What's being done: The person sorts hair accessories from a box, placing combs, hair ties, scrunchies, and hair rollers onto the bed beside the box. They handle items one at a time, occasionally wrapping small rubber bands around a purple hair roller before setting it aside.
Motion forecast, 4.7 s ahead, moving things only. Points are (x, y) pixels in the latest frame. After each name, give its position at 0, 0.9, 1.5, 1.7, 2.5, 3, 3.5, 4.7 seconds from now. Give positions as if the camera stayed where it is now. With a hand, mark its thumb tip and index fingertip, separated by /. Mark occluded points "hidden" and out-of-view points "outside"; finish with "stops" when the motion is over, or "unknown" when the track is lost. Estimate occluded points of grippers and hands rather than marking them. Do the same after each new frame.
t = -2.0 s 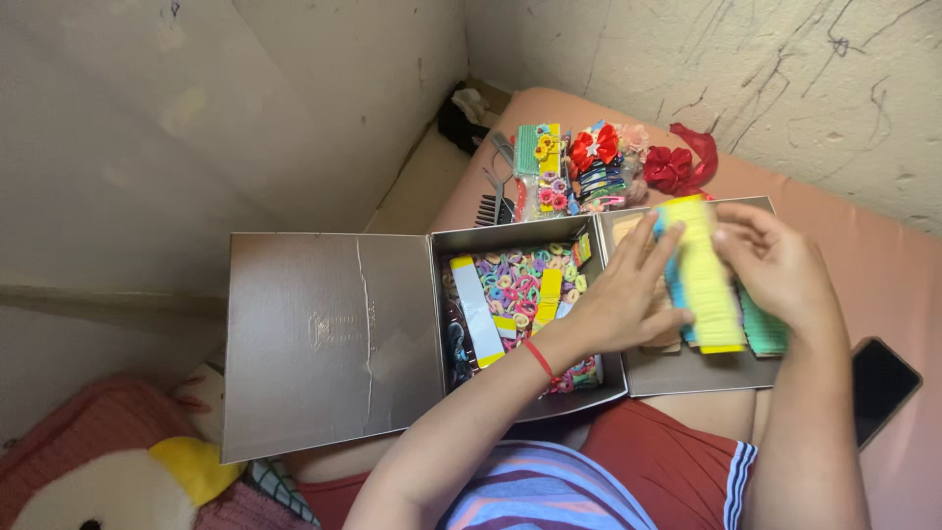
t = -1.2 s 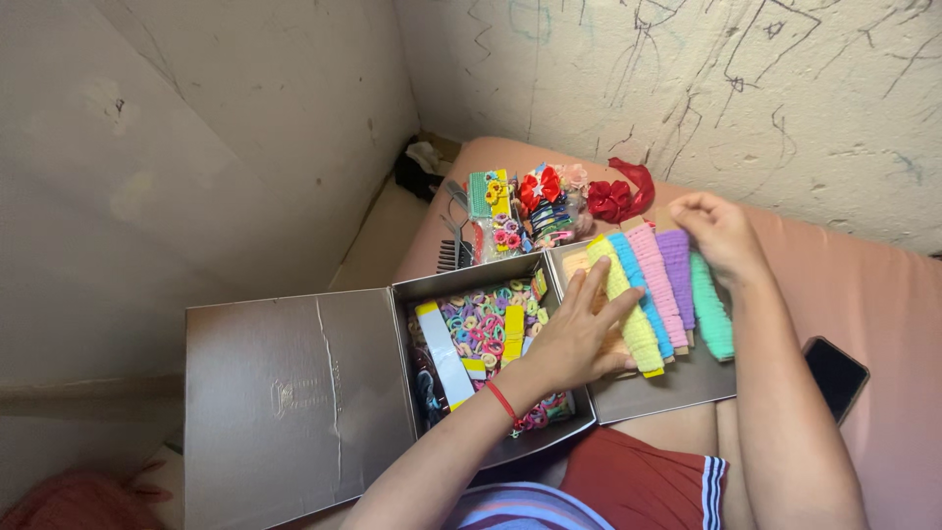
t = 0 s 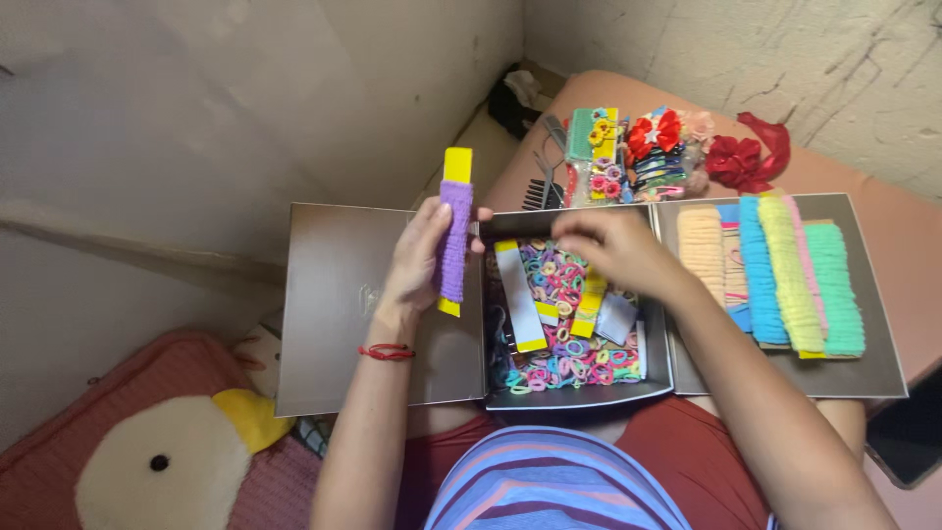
card wrapped with purple hair ties: (455, 236) (508, 276) (527, 281) (530, 290) (547, 287) (535, 279) (504, 275) (514, 288)
small purple hair tie: hidden (548, 260) (565, 253) (598, 231) (580, 261) (554, 245) hidden hidden
left hand: (448, 211)/(461, 207) (538, 262)/(522, 235) (553, 266)/(542, 245) (547, 263)/(551, 258) (573, 281)/(568, 239) (554, 253)/(543, 242) (516, 244)/(505, 232) (533, 261)/(526, 242)
right hand: (566, 245)/(557, 234) (559, 266)/(554, 263) (586, 260)/(569, 251) (605, 241)/(592, 227) (590, 252)/(582, 241) (572, 246)/(569, 248) (588, 257)/(579, 251) (589, 238)/(573, 223)

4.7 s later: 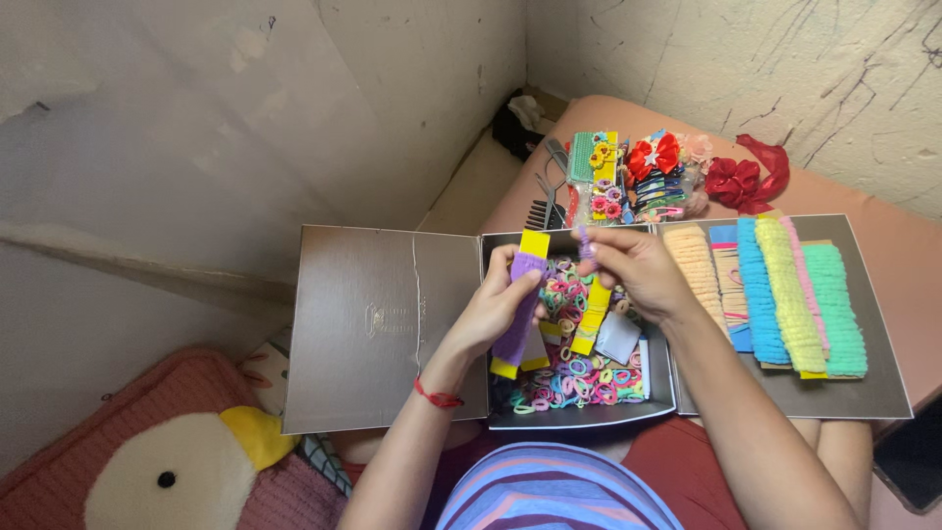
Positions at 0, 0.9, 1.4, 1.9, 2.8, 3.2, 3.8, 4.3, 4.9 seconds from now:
card wrapped with purple hair ties: (520, 303) (534, 307) (478, 260) (480, 269) (469, 266) (470, 265) (529, 299) (517, 298) (512, 286)
narrow yellow card with hair clips: (592, 315) (592, 315) (586, 329) (616, 213) (622, 189) stops
gray bow with brown hair clip: hidden hidden (503, 357) (503, 357) (503, 357) (518, 363) (583, 287) (567, 279) (564, 258)
long white and yellow cardboard strip with brown back: (534, 347) (534, 347) (534, 347) (534, 347) (534, 347) (509, 287) hidden hidden (580, 305)
small purple hair tie: (584, 243) (562, 277) hidden hidden hidden hidden hidden hidden hidden
left hand: (537, 275)/(530, 257) (560, 300)/(553, 267) (479, 231)/(468, 207) (478, 240)/(466, 219) (464, 235)/(457, 212) (464, 234)/(458, 211) (571, 293)/(543, 250) (551, 280)/(532, 258) (546, 265)/(525, 242)
right hand: (592, 251)/(576, 236) (571, 269)/(559, 261) (603, 323)/(575, 317) (630, 210)/(629, 206) (494, 336)/(505, 301) (505, 338)/(504, 324) (587, 277)/(585, 260) (576, 267)/(574, 270) (568, 269)/(564, 250)

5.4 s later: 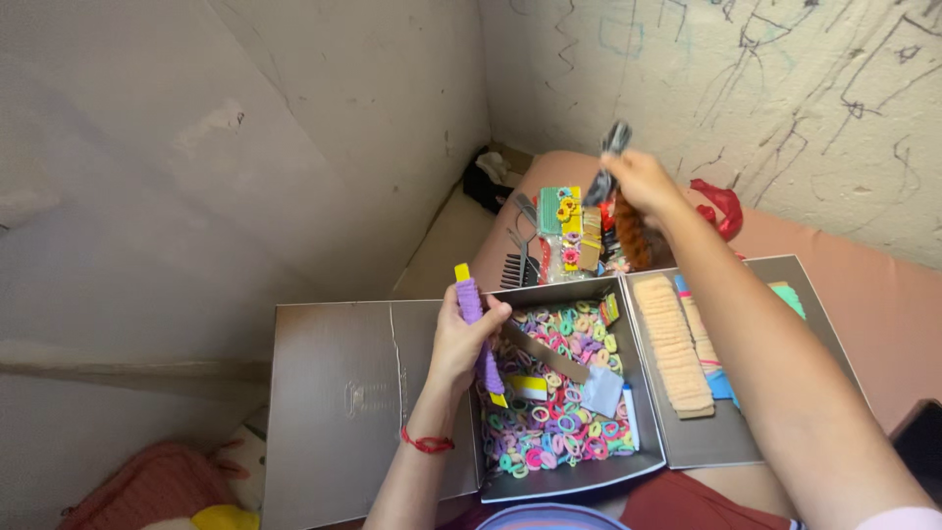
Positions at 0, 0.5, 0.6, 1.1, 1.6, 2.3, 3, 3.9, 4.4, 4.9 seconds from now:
card wrapped with purple hair ties: (480, 334) (481, 334) (481, 334) (453, 324) (457, 325) (460, 328) stops
gray bow with brown hair clip: (617, 184) (608, 219) (609, 224) (595, 244) stops
small pale blue packet: (601, 392) (601, 392) (601, 392) (601, 392) (596, 401) (653, 219) hidden hidden hidden hidden
card with rainbow-colored hair ties: (609, 308) (609, 308) (609, 308) (609, 308) (609, 308) (609, 308) hidden (554, 298) (575, 248) (628, 211)
left hand: (507, 308)/(484, 294) (472, 301)/(478, 287) (474, 300)/(479, 284) (447, 301)/(445, 278) (452, 302)/(448, 278) (454, 305)/(450, 281) (455, 305)/(451, 281) stops
right hand: (606, 157)/(601, 171) (610, 211)/(619, 216) (607, 220)/(618, 224) (592, 247)/(592, 235) (609, 375)/(599, 369) (669, 207)/(673, 196) (596, 306)/(604, 304) (575, 308)/(572, 299) (596, 267)/(600, 247) (650, 218)/(651, 204)

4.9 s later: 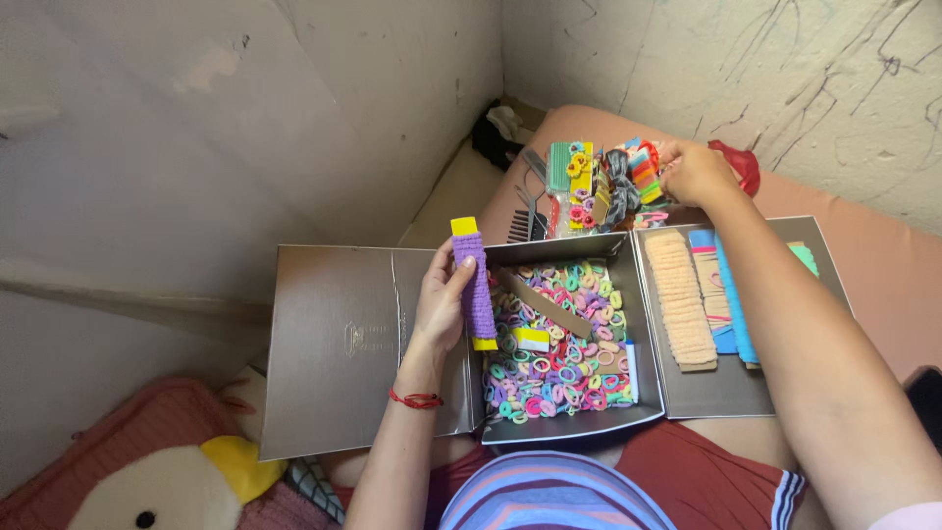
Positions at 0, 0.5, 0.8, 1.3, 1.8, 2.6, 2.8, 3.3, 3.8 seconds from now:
card wrapped with purple hair ties: (474, 284) (446, 274) (450, 276) (452, 275) (455, 276) (467, 285) (464, 281) (475, 289) (486, 301)
long white and yellow cardboard strip with brown back: (546, 305) (546, 305) (546, 305) (516, 302) (520, 273) (554, 264) stops
small yellow and white card: (531, 340) (531, 340) (518, 336) (537, 311) (548, 272) (562, 267) stops
left hand: (471, 259)/(468, 236) (442, 251)/(433, 226) (445, 252)/(437, 228) (448, 251)/(441, 227) (451, 252)/(444, 228) (465, 264)/(465, 243) (454, 261)/(460, 244) (469, 263)/(473, 246) (496, 271)/(495, 256)
right hand: (668, 180)/(670, 166) (549, 272)/(551, 267) (520, 348)/(523, 323) (554, 319)/(548, 303) (563, 265)/(560, 255) (526, 308)/(516, 297) (536, 299)/(527, 288) (537, 338)/(529, 326) (541, 322)/(541, 315)

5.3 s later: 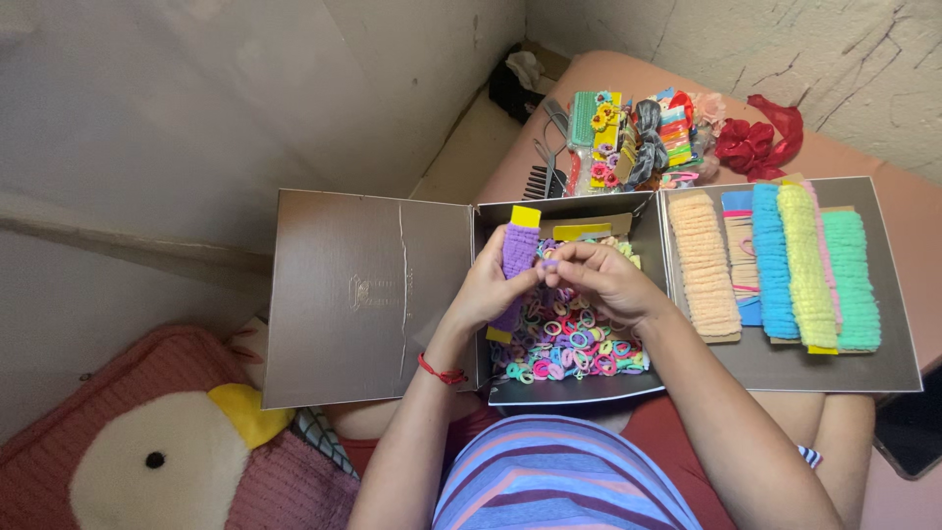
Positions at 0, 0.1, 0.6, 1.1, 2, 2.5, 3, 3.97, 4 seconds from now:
card wrapped with purple hair ties: (514, 274) (513, 277) (525, 297) (535, 307) (490, 273) (497, 280) (505, 284) (525, 325) (525, 325)
small purple hair tie: (548, 265) (547, 262) (569, 246) (565, 272) hidden hidden hidden hidden hidden
small purple hair tie: hidden hidden hidden hidden hidden (539, 264) (539, 269) (556, 279) (556, 279)
left hand: (542, 268)/(533, 232) (542, 271)/(533, 236) (545, 271)/(556, 268) (567, 291)/(571, 277) (493, 235)/(497, 215) (530, 270)/(513, 231) (533, 270)/(523, 236) (557, 298)/(560, 301) (557, 298)/(561, 299)
right hand: (563, 267)/(551, 265) (565, 264)/(547, 260) (574, 254)/(567, 236) (574, 263)/(564, 254) (546, 288)/(542, 273) (549, 270)/(547, 264) (556, 271)/(539, 268) (564, 272)/(554, 261) (564, 272)/(553, 262)

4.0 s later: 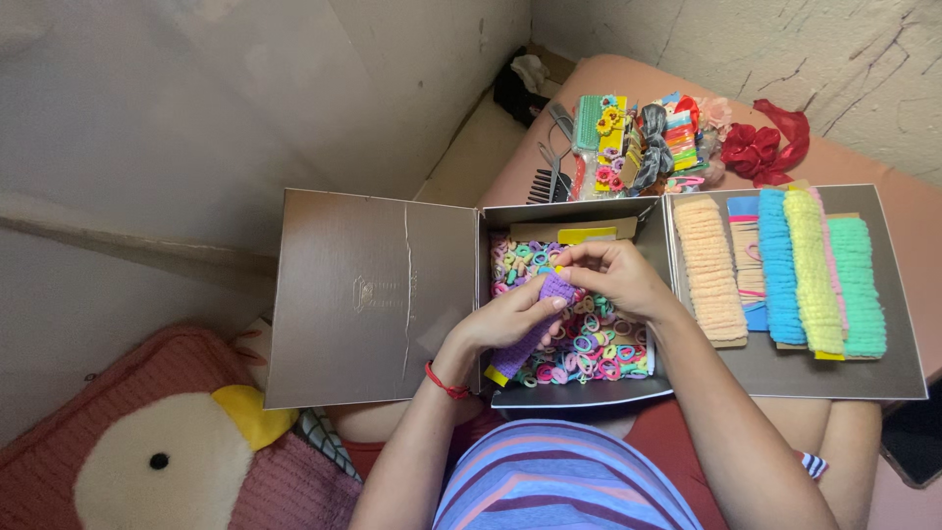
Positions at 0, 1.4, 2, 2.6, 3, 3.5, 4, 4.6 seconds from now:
card wrapped with purple hair ties: (528, 327) (513, 293) (509, 293) (509, 287) (509, 292) (526, 316) (537, 321) (536, 298)
left hand: (560, 300)/(565, 301) (514, 245)/(523, 249) (542, 266)/(527, 252) (540, 264)/(523, 246) (537, 261)/(524, 249) (553, 282)/(558, 282) (572, 295)/(565, 266) (563, 279)/(550, 251)
right hand: (567, 274)/(557, 263) (562, 258)/(558, 257) (561, 273)/(557, 273) (567, 267)/(558, 273) (570, 269)/(547, 268) (568, 272)/(559, 261) (569, 277)/(559, 269) (579, 256)/(572, 254)

